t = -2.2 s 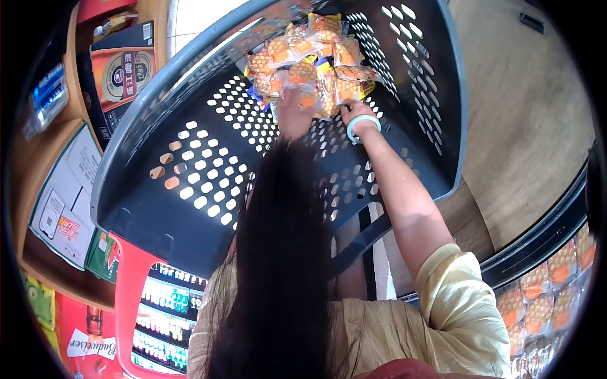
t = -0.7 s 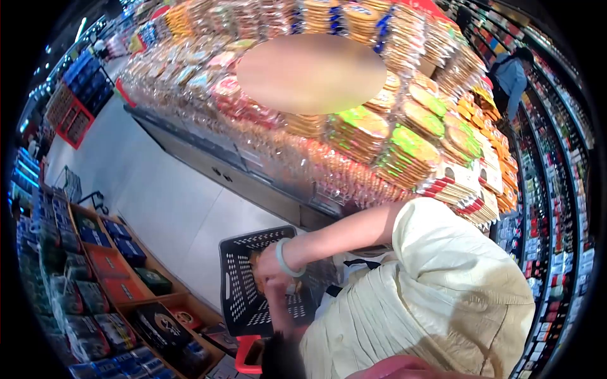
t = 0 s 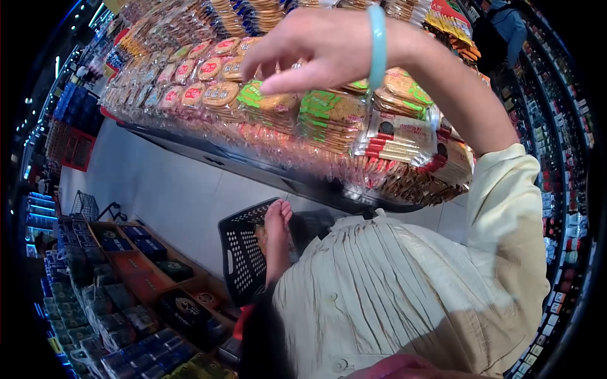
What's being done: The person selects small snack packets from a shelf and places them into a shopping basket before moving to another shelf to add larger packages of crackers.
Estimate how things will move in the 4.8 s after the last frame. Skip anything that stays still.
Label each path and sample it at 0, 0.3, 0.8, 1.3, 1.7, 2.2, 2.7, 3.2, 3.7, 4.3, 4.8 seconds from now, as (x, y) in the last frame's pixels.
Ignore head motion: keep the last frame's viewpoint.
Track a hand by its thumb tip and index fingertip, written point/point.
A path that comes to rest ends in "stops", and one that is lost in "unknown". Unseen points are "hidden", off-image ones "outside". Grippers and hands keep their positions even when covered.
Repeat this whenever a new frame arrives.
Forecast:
stack of orange-and-clear cracker packets: (402, 9) (402, 9) (402, 9) (402, 9) outside outside outside outside outside outside outside
left hand: (277, 204)/(282, 201) (280, 204)/(284, 200) (261, 180)/(267, 174) (252, 82)/(257, 74) (303, 12)/(299, 22) (308, 7)/(305, 21) (306, 8)/(293, 25) (304, 5)/(293, 25) (306, 5)/(296, 24) (308, 4)/(299, 22) (308, 2)/(307, 25)
right hand: (270, 100)/(264, 80) (355, 78)/(347, 61) outside/(353, 6) outside outside outside outside outside outside outside/(335, 2) outside/(345, 5)

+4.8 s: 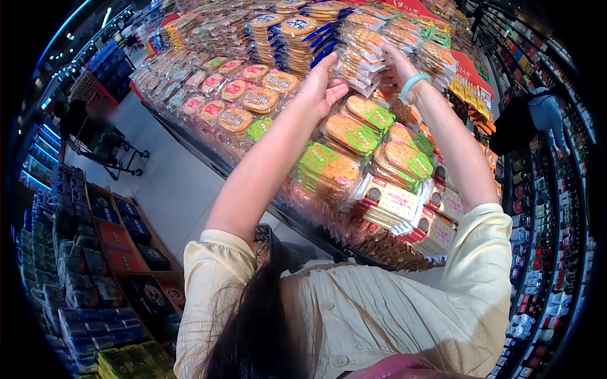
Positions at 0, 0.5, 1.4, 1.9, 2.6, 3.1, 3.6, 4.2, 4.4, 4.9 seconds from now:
stack of orange-and-clear cracker packets: (360, 59) (364, 61) (299, 62) (234, 205) (219, 255) (243, 276) (252, 281) (255, 279) stops
left hand: (335, 54)/(331, 74) (338, 53)/(343, 73) (256, 9)/(286, 18) (116, 194)/(144, 170) (203, 259)/(220, 257) (235, 279)/(246, 280) (242, 285)/(252, 284) (262, 281)/(264, 283) (269, 281)/(269, 283) (254, 282)/(250, 285)
right hand: (382, 42)/(372, 61) (384, 44)/(371, 62) outside/(315, 7) (130, 177)/(135, 189) (211, 247)/(220, 250) (231, 270)/(238, 273) (244, 280)/(250, 275) (259, 280)/(261, 272) (264, 276)/(265, 268) (268, 271)/(268, 266)

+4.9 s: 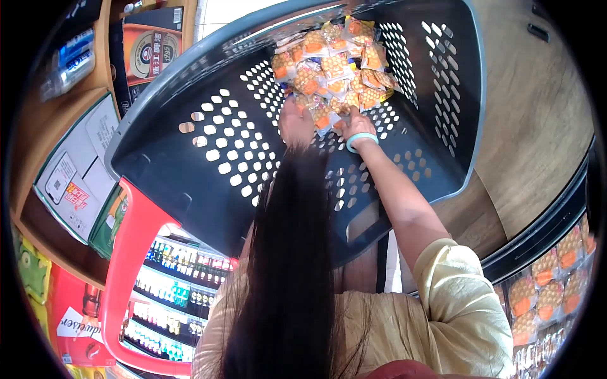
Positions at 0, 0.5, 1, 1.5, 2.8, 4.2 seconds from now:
stack of orange-and-clear cracker packets: (315, 99) (335, 95) stops
left hand: (306, 108)/(292, 97) (313, 86)/(306, 79) (334, 167)/(327, 155) (333, 234)/(328, 240) (349, 308)/(350, 304) outside
right hand: (343, 124)/(351, 111) (369, 116)/(372, 113) (410, 174)/(408, 164) unknown

